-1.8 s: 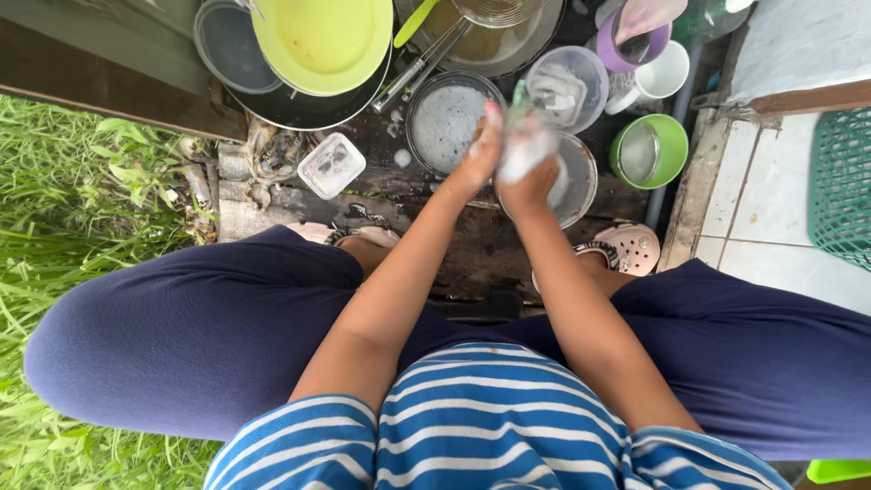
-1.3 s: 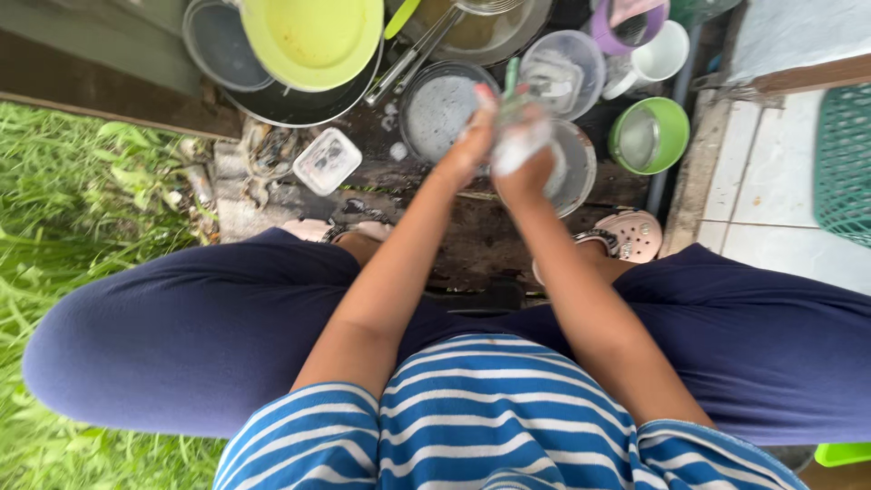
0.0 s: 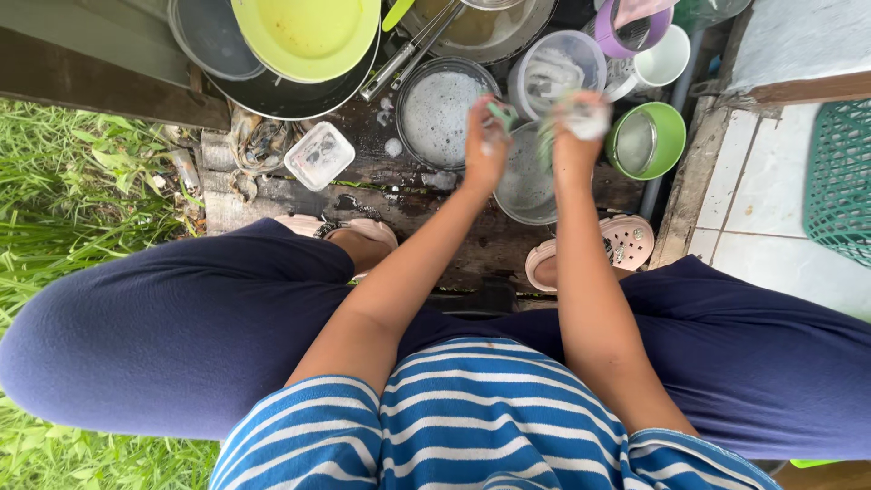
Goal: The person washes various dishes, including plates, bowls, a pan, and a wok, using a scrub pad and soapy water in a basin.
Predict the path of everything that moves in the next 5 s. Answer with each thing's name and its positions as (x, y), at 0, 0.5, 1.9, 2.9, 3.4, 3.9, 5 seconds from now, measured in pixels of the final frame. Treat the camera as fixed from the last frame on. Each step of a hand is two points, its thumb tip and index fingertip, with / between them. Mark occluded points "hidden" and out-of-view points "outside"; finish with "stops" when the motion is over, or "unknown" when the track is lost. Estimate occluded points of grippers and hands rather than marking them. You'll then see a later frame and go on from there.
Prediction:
green scrub pad: (561, 129) (538, 154) (516, 180) (534, 82) (530, 101) (486, 119) (473, 116)
mint green peeler: (501, 117) (561, 99) (567, 50) stops
lime green plastic ladle: (399, 12) (399, 12) outside (497, 132) (488, 123) (484, 88) (490, 89)
left hand: (499, 131)/(495, 98) (504, 121)/(509, 94) (405, 47)/(400, 25) (469, 178)/(474, 158) (467, 162)/(476, 146) (462, 144)/(458, 120) (468, 160)/(476, 151)
right hand: (553, 115)/(560, 109) (547, 118)/(538, 115) (516, 156)/(518, 154) (512, 80)/(535, 83) (537, 64)/(525, 69) (462, 114)/(473, 114) (468, 109)/(479, 96)

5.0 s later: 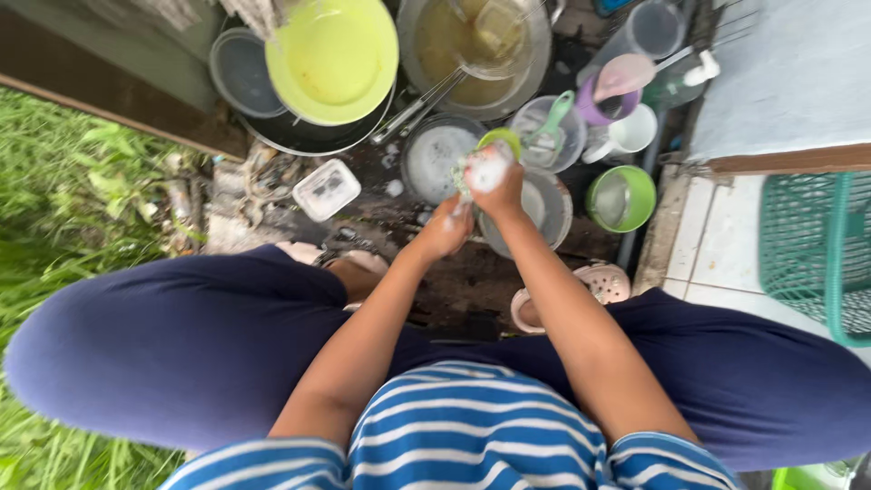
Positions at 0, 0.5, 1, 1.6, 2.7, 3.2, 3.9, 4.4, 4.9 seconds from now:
green scrub pad: (479, 169) (522, 170) (505, 192) (514, 198) (611, 122) (567, 168) (519, 222) (524, 223) (510, 140)
lime green plastic ladle: (498, 147) (496, 141) (527, 144) (524, 140) (712, 65) (615, 112) stops
small clear square container: (498, 29) (498, 29) (498, 29) (498, 29) (498, 29) (498, 29) (511, 47) (523, 71) (495, 138)
left hand: (473, 206)/(479, 200) (470, 194)/(470, 177) (482, 207)/(482, 193) (489, 227)/(495, 228) (458, 194)/(451, 162) (476, 98)/(477, 81) (510, 69)/(514, 36) (516, 57)/(505, 59) (505, 149)/(503, 146)
right hand: (475, 163)/(484, 153) (547, 151)/(540, 152) (517, 159)/(507, 156) (509, 169)/(495, 167) (634, 92)/(646, 84) (587, 151)/(610, 148) (496, 235)/(513, 207) (507, 223)/(527, 208) (507, 144)/(523, 132)

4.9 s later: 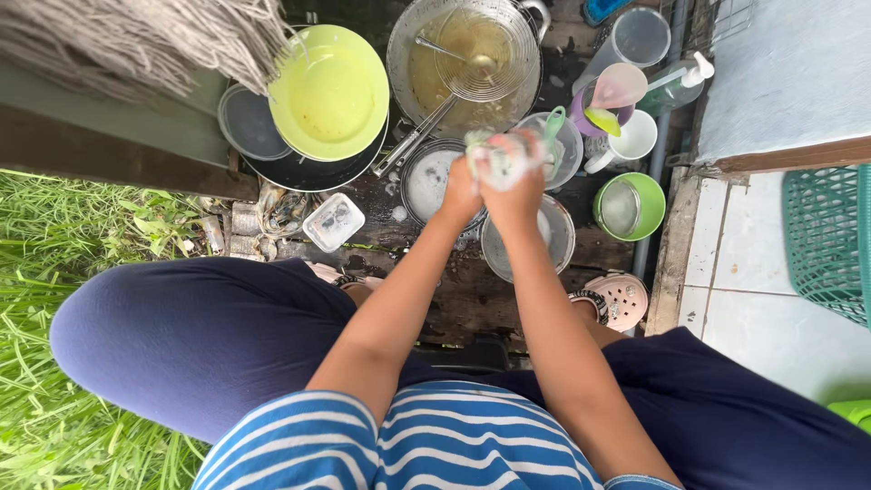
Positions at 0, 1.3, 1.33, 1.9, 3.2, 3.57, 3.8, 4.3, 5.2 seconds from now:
green scrub pad: (498, 154) (459, 187) (460, 182) (482, 161) (464, 171) (471, 162) (482, 175) (461, 174) (483, 156)
small clear square container: (485, 152) (452, 159) (452, 158) (468, 149) (429, 141) (434, 133) (444, 143) (433, 141) (425, 132)
left hand: (495, 162)/(494, 159) (410, 124)/(426, 162) (412, 126)/(427, 164) (434, 140)/(430, 138) (437, 135)/(423, 117) (448, 132)/(430, 110) (464, 152)/(448, 120) (443, 131)/(435, 109) (438, 134)/(412, 98)
right hand: (495, 158)/(510, 146) (445, 184)/(465, 156) (442, 182)/(463, 155) (457, 168)/(470, 151) (460, 179)/(466, 153) (453, 183)/(463, 154) (468, 177)/(477, 154) (453, 182)/(466, 161) (474, 168)/(481, 150)

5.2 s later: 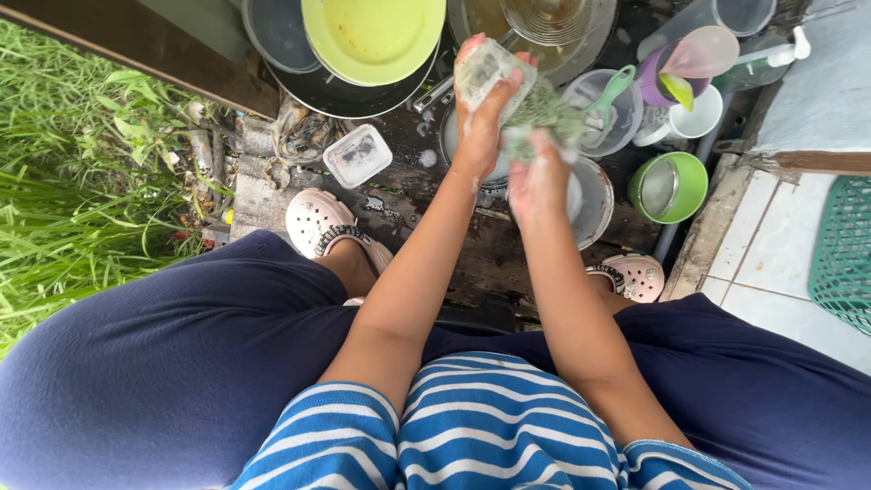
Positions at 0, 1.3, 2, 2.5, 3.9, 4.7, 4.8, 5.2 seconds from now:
green scrub pad: (543, 117) (559, 120) (544, 117) (569, 162) (598, 126) (544, 162) (565, 166) (551, 222)
small clear square container: (493, 79) (518, 78) (535, 117) (541, 159) (533, 155) (558, 121) (584, 120) (609, 124)
left hand: (509, 83)/(484, 35) (539, 90)/(527, 48) (529, 107)/(521, 97) (538, 161)/(542, 136) (529, 175)/(534, 163) (531, 143)/(543, 111) (550, 125)/(556, 94) (510, 26)/(510, 15)
right hand: (531, 130)/(541, 110) (529, 136)/(553, 99) (524, 128)/(559, 105) (564, 140)/(565, 127) (577, 113)/(568, 115) (552, 132)/(559, 118) (577, 129)/(583, 119) (541, 188)/(543, 192)

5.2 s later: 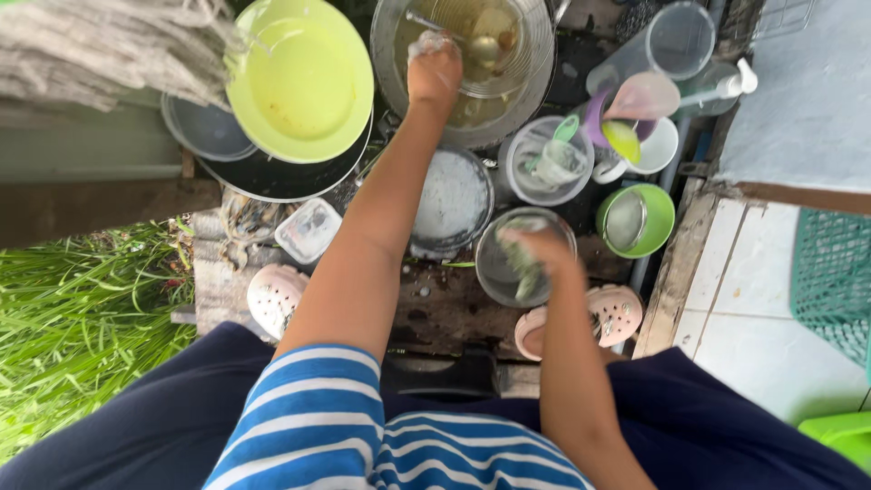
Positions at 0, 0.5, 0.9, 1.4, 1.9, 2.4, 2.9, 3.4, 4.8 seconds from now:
green scrub pad: (523, 259) (511, 252) (516, 239) (518, 236) (514, 237) (520, 172) (522, 179) (495, 216) (485, 214)
metal spoon: (456, 35) (479, 49) (461, 24) (471, 33) (476, 72) (497, 198) (495, 215) (484, 195) (480, 149)
left hand: (449, 68)/(449, 56) (459, 67)/(459, 58) (451, 67)/(467, 36) (449, 58)/(451, 48) (454, 90)/(456, 81) (486, 218)/(496, 194) (476, 244)/(484, 222) (474, 225)/(483, 207) (476, 179)/(484, 172)
right hand: (508, 227)/(512, 226) (476, 263)/(485, 274) (483, 256)/(488, 264) (485, 251)/(490, 262) (490, 240)/(500, 238) (507, 169)/(528, 161) (503, 177)/(521, 167) (483, 200)/(494, 186) (467, 227)/(474, 209)

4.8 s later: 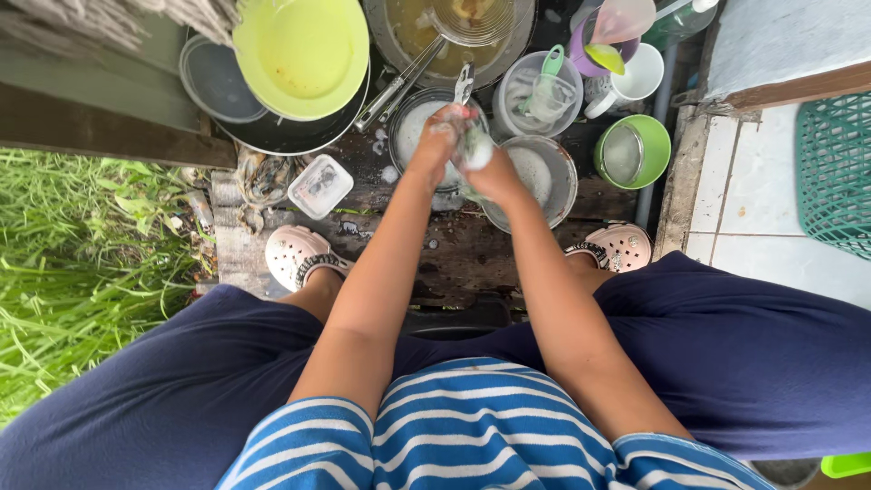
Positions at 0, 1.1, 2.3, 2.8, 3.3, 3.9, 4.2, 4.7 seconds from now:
green scrub pad: (472, 152) (511, 181) (519, 124) (523, 91) (492, 128) (529, 112) (538, 117) (577, 99)
metal spoon: (461, 98) (508, 123) hidden hidden hidden hidden hidden hidden
slotted metal spatula: (407, 73) (399, 77) (446, 170) (480, 160) (467, 171) (475, 155) (483, 156) (450, 154)
left hand: (460, 120)/(467, 114) (412, 79)/(408, 77) (462, 161)/(463, 153) (474, 180)/(478, 148) (470, 183)/(480, 156) (472, 155)/(471, 171) (484, 168)/(475, 172) (463, 152)/(456, 157)
right hand: (457, 167)/(461, 151) (493, 206)/(503, 192) (526, 100)/(525, 83) (478, 99)/(507, 99) (476, 117)/(493, 107) (535, 95)/(512, 94) (543, 86)/(514, 94) (601, 64)/(572, 59)

